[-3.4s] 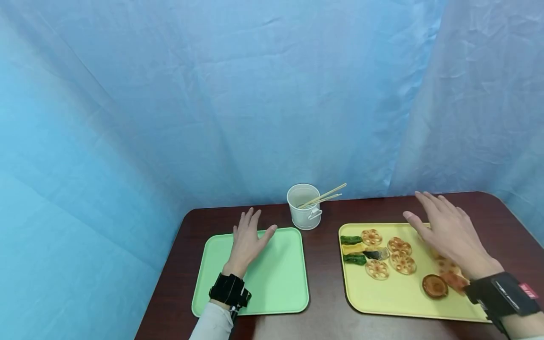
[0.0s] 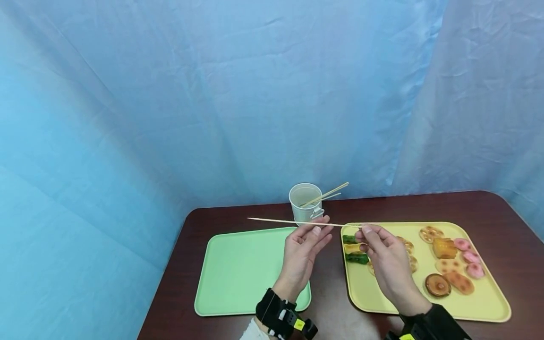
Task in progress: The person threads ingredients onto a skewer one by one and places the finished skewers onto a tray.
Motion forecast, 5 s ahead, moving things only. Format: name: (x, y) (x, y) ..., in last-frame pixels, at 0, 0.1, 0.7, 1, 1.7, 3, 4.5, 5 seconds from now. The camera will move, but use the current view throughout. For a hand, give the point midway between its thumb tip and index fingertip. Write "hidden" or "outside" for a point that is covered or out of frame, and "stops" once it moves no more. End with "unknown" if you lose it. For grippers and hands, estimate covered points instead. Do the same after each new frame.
wooden skewer: (304, 223) (303, 225) (297, 228) (316, 237) (316, 250) (309, 257) (320, 262) (322, 264)
green pepper piece: (357, 258) (357, 258) (357, 258) (357, 258) (357, 258) (359, 248) (361, 229) (357, 231)
left hand: (323, 223) (323, 222) (318, 233) (320, 244) (309, 256) (309, 262) (316, 268) (318, 272)
right hand: (361, 227) (359, 227) (367, 232) (368, 244) (364, 259) (361, 250) (363, 233) (360, 234)

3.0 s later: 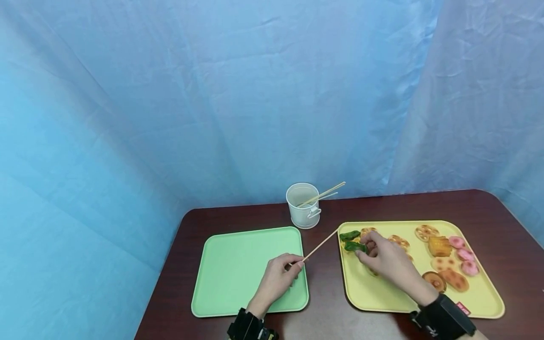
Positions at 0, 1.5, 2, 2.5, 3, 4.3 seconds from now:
wooden skewer: (307, 257) (318, 261) (319, 263) (321, 264) (323, 263) (327, 252)
green pepper piece: (356, 247) (358, 228) (354, 230) (349, 232) (351, 236) (331, 247)
left hand: (306, 261) (314, 267) (315, 271) (320, 272) (324, 267) (323, 259)
right hand: (358, 249) (360, 232) (357, 233) (355, 233) (355, 235) (339, 242)

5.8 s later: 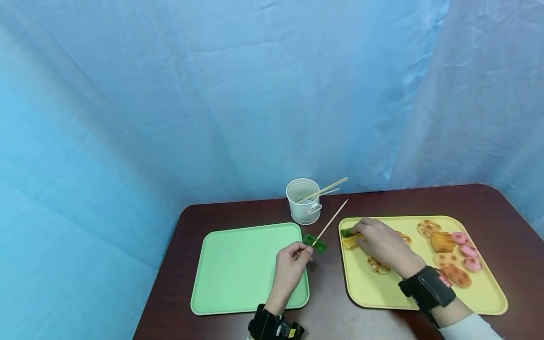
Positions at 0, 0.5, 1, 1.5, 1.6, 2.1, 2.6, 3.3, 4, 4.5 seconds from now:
wooden skewer: (316, 241) (317, 242) (316, 243) (317, 245) (318, 245) (320, 248) stops
green pepper piece: (314, 244) (316, 246) (315, 246) (315, 248) (316, 249) (318, 251) stops
yellow pepper piece: (350, 242) (353, 247) (355, 250) (360, 235) (361, 231) (365, 213) (361, 208) (354, 211) (353, 215) (344, 223)
left hand: (314, 251) (314, 252) (314, 253) (315, 255) (315, 255) (317, 258) stops
right hand: (353, 237) (355, 242) (354, 250) (359, 234) (362, 230) (370, 212) (363, 209) (362, 209) (360, 212) (352, 221)

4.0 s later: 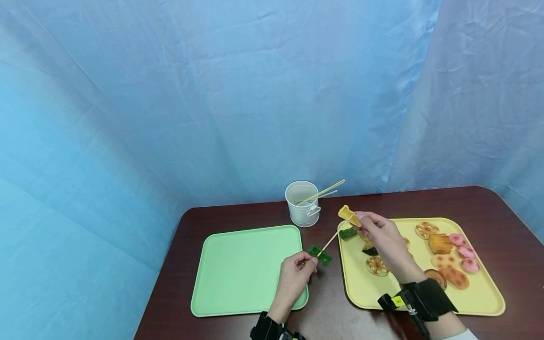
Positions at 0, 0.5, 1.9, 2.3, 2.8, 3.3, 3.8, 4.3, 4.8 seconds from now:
yellow pepper piece: (350, 216) (342, 225) (329, 243) stops
green pepper piece: (348, 233) (348, 233) (348, 233) (348, 233) (348, 233) (349, 235) (351, 238) (352, 229) (356, 221)
right hand: (358, 213) (350, 223) (335, 240) (350, 224) (349, 227) (351, 232) (356, 239) (353, 232) (358, 222)

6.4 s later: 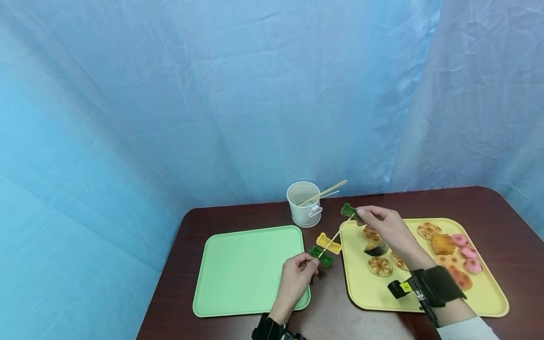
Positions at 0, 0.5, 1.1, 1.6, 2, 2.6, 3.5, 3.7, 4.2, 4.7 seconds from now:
wooden skewer: (322, 252) (322, 252) (322, 253) (323, 253) (323, 251) (285, 252) (218, 266) (215, 270) (214, 273) (213, 274)
green pepper piece: (320, 256) (321, 256) (321, 256) (322, 257) (322, 255) (284, 254) (219, 264) (215, 268) stops
yellow pepper piece: (329, 244) (329, 244) (329, 244) (329, 243) (330, 242) (291, 242) (221, 251) (218, 255) stops
green pepper piece: (351, 212) (351, 214) (344, 224) (339, 231) (337, 234) (297, 232) (223, 241) (220, 244) (218, 248) (219, 249)
left hand: (320, 262) (320, 262) (320, 261) (320, 262) (321, 261) (283, 260) (221, 270) (217, 273) (216, 275) (218, 262)
right hand: (359, 210) (357, 212) (351, 222) (344, 229) (343, 231) (355, 225) (355, 231) stops

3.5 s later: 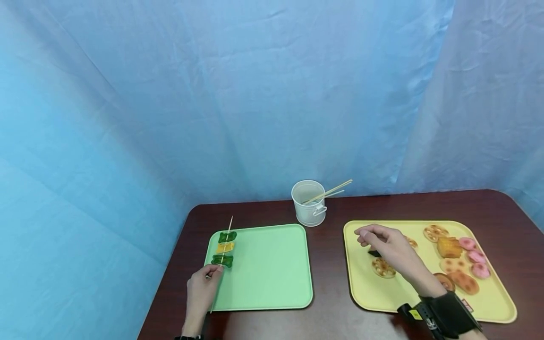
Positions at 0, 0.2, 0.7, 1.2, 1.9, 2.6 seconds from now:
left hand: (224, 266) (221, 269) (219, 271) (221, 258) (296, 236) (312, 245)
right hand: (359, 231) (358, 231) (356, 233) (359, 231) (352, 209) (341, 193)

